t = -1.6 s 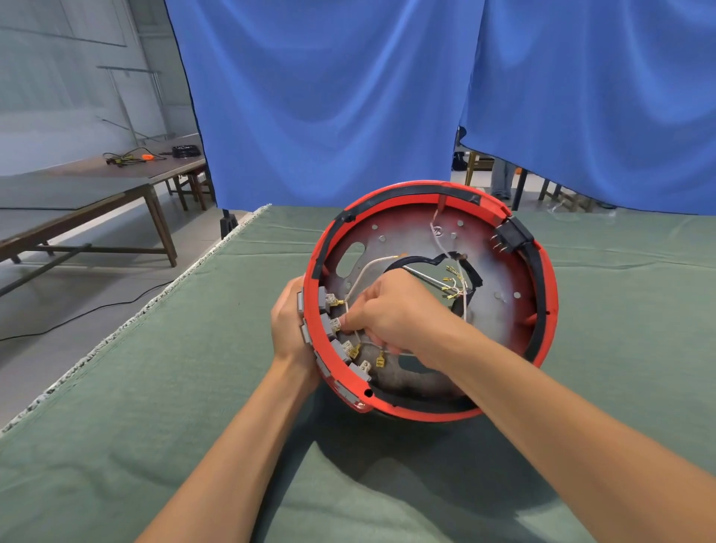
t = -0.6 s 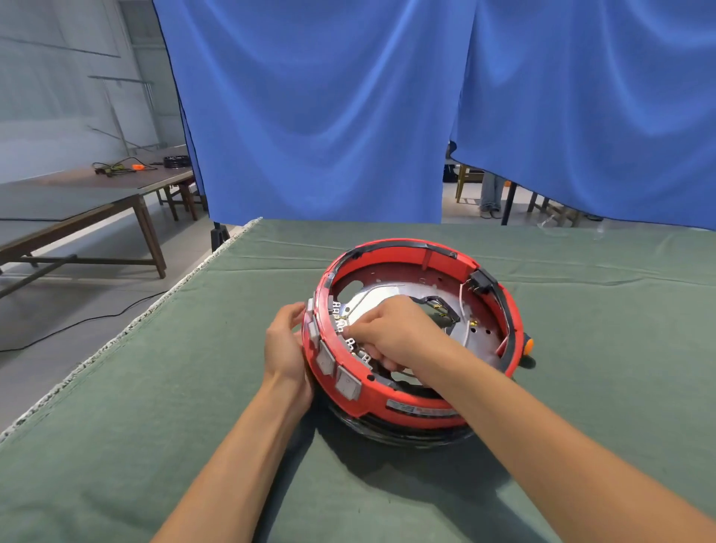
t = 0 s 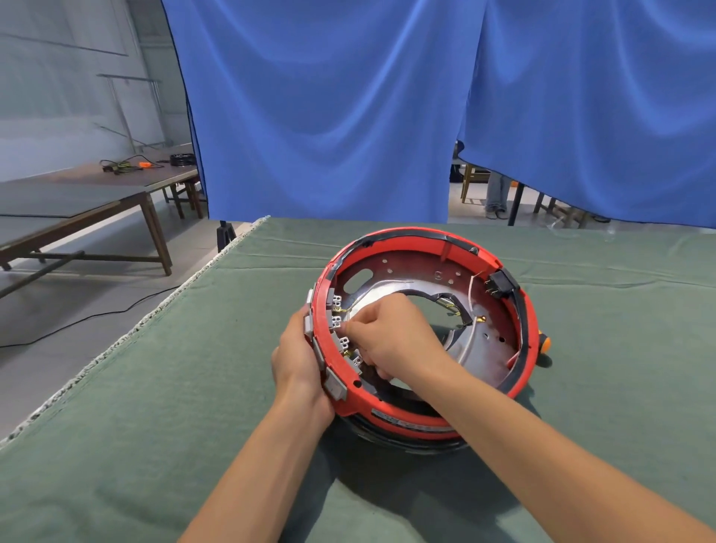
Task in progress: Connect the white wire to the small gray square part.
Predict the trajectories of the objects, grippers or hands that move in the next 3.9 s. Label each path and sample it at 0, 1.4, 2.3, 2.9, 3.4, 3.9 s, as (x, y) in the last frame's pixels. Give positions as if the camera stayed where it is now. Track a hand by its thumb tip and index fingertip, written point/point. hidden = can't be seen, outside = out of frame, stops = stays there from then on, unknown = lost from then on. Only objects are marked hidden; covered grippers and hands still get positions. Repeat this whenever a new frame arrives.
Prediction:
round red appliance housing: (423, 338) (413, 308) (412, 307) (412, 306) (414, 304) (419, 304)
left hand: (320, 305)/(344, 307) (308, 304)/(313, 312) (297, 302)/(305, 324) (297, 301)/(312, 324) (299, 297)/(320, 306) (299, 288)/(336, 278)
right hand: (340, 319)/(348, 347) (333, 342)/(348, 358) (340, 326)/(351, 339) (337, 323)/(349, 338) (338, 332)/(349, 344) (345, 333)/(354, 345)

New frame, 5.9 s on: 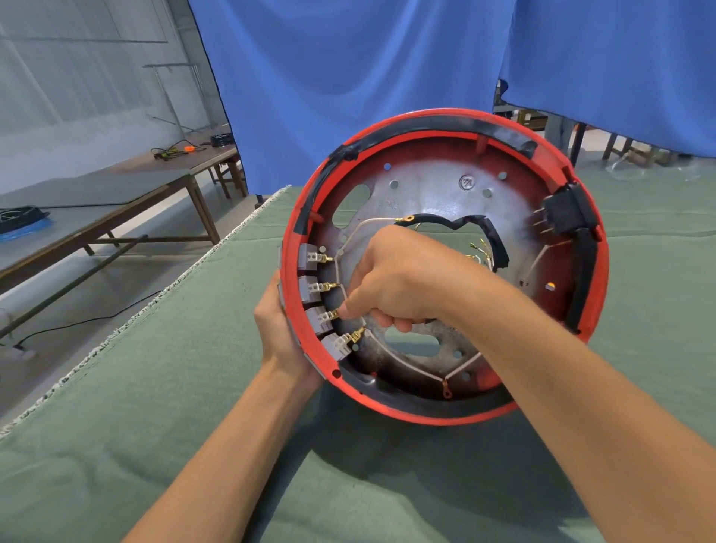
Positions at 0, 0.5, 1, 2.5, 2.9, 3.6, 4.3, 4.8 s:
round red appliance housing: hidden (432, 262) (410, 284) (424, 284) stops
white wire with brass terminals: (342, 292) (331, 293) (328, 272) (335, 298) (338, 295) (338, 295) (331, 299) (330, 300)
right hand: (339, 309)/(366, 322) (332, 307)/(345, 322) (321, 278)/(361, 310) (335, 307)/(352, 332) (344, 302)/(349, 324) (356, 300)/(347, 323) (339, 311)/(341, 331) (332, 303)/(352, 329)

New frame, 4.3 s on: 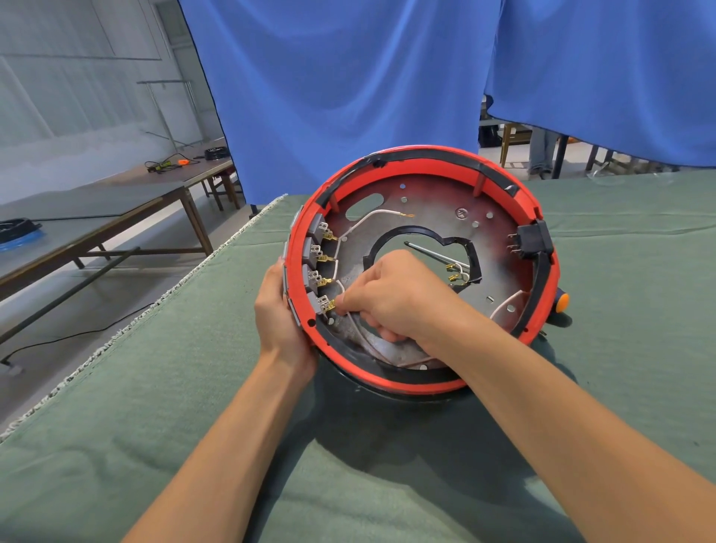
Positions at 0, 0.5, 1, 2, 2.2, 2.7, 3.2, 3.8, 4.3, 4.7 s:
round red appliance housing: (422, 272) (424, 276) (383, 279) (385, 269) (379, 262) (365, 258) stops
white wire with brass terminals: (339, 282) (337, 284) (307, 198) (307, 198) (307, 198) (292, 254) (274, 265) (278, 261) (272, 267) (276, 260)
left hand: (290, 256)/(310, 260) (299, 260)/(324, 256) (273, 266)/(293, 264) (306, 222)/(319, 216) (356, 235)/(371, 232) (446, 252)/(454, 251) (399, 221)/(411, 225) (382, 226)/(397, 223) (418, 224)/(421, 218) (435, 218)/(435, 217)
right hand: (341, 303)/(344, 320) (335, 296)/(354, 321) (460, 186)/(459, 169) (445, 214)/(452, 217) (451, 209)/(462, 207) (460, 203)/(461, 199) (449, 203)/(455, 195) (454, 203)/(459, 195) (464, 198)/(458, 195) (464, 202)/(458, 200)

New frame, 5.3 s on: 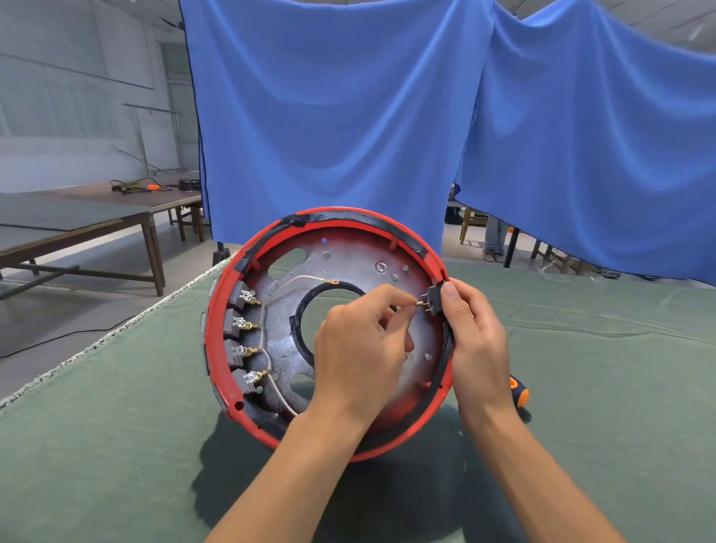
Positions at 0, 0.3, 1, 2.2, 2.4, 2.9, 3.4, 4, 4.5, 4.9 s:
round red appliance housing: (330, 334) (330, 334) (331, 333) (341, 350) (321, 360) (293, 364) (296, 365) (294, 360) (294, 363) (298, 368)
white wire with brass terminals: (263, 349) (264, 349) (265, 347) (241, 347) stops
white wire with brass terminals: hidden hidden hidden hidden (437, 358) (429, 354) (423, 357) (426, 356) (426, 356) (424, 351)
left hand: (412, 307)/(415, 300) (412, 309)/(418, 297) (414, 306)/(422, 307) (450, 390)/(396, 383) (414, 367)/(372, 371) (391, 344)/(344, 363) (396, 344)/(356, 365) (394, 339)/(350, 358) (398, 340)/(351, 361) (406, 332)/(368, 352)
right hand: (446, 285)/(433, 282) (445, 285)/(433, 281) (444, 287)/(431, 283) (441, 297)/(424, 313) (449, 303)/(427, 337) (439, 354)/(436, 343) (415, 346)/(410, 349) (457, 338)/(444, 328) (463, 314)/(457, 316) (426, 306)/(424, 306)

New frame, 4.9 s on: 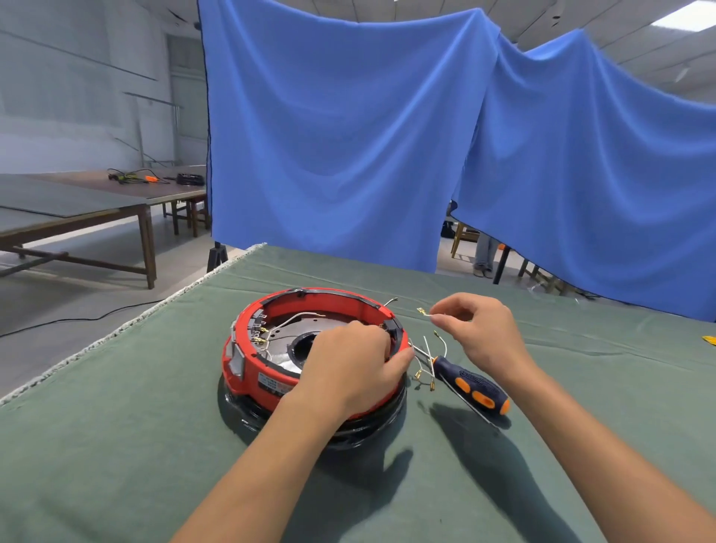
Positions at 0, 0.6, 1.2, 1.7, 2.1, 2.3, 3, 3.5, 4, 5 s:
round red appliance housing: (314, 365) (320, 368) (331, 382) (363, 437) (398, 453) (398, 456) stops
white wire with brass terminals: (428, 356) (385, 341) (383, 354) (328, 369) (335, 394) (342, 398) (340, 401) (337, 401) (333, 399) (331, 401)
left hand: (415, 339)/(377, 354) (251, 318)/(248, 340) (269, 331)/(247, 348) (300, 359)/(277, 363) (321, 352)/(306, 370) (320, 351)/(307, 370) (313, 353)/(307, 371) (312, 352)/(307, 369) (313, 350)/(300, 373) (310, 351)/(301, 374)
right hand: (430, 316)/(429, 316) (379, 332)/(383, 326) (381, 327)/(378, 338) (327, 354)/(327, 361) (330, 378)/(327, 391) (338, 381)/(334, 396) (335, 392)/(335, 400) (332, 388)/(329, 396) stops

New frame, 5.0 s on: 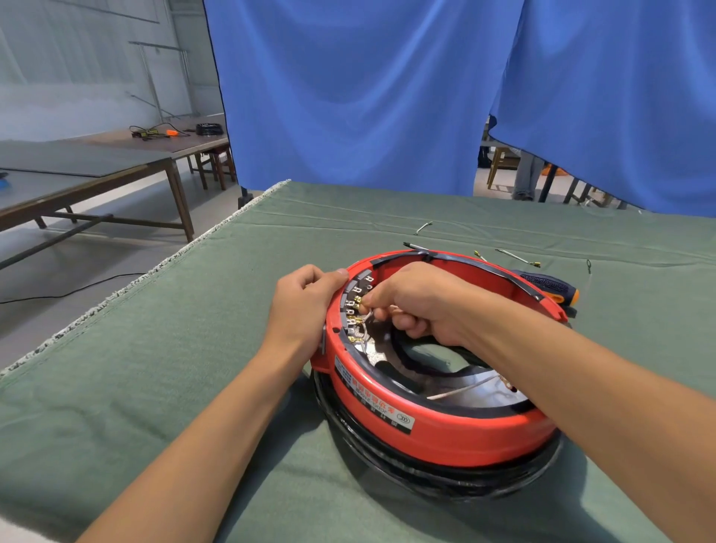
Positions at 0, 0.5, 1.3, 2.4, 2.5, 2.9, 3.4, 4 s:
left hand: (344, 268)/(337, 291) (342, 268)/(338, 291) (347, 270)/(342, 289) (348, 267)/(345, 286) (347, 268)/(346, 287) (348, 267)/(343, 289) (348, 268)/(339, 294) (350, 270)/(333, 307)
right hand: (364, 302)/(364, 314) (363, 302)/(361, 313) (347, 314)/(349, 310) (353, 302)/(356, 304) (352, 300)/(354, 301) (355, 293)/(358, 303) (349, 300)/(356, 306) (355, 304)/(353, 305)

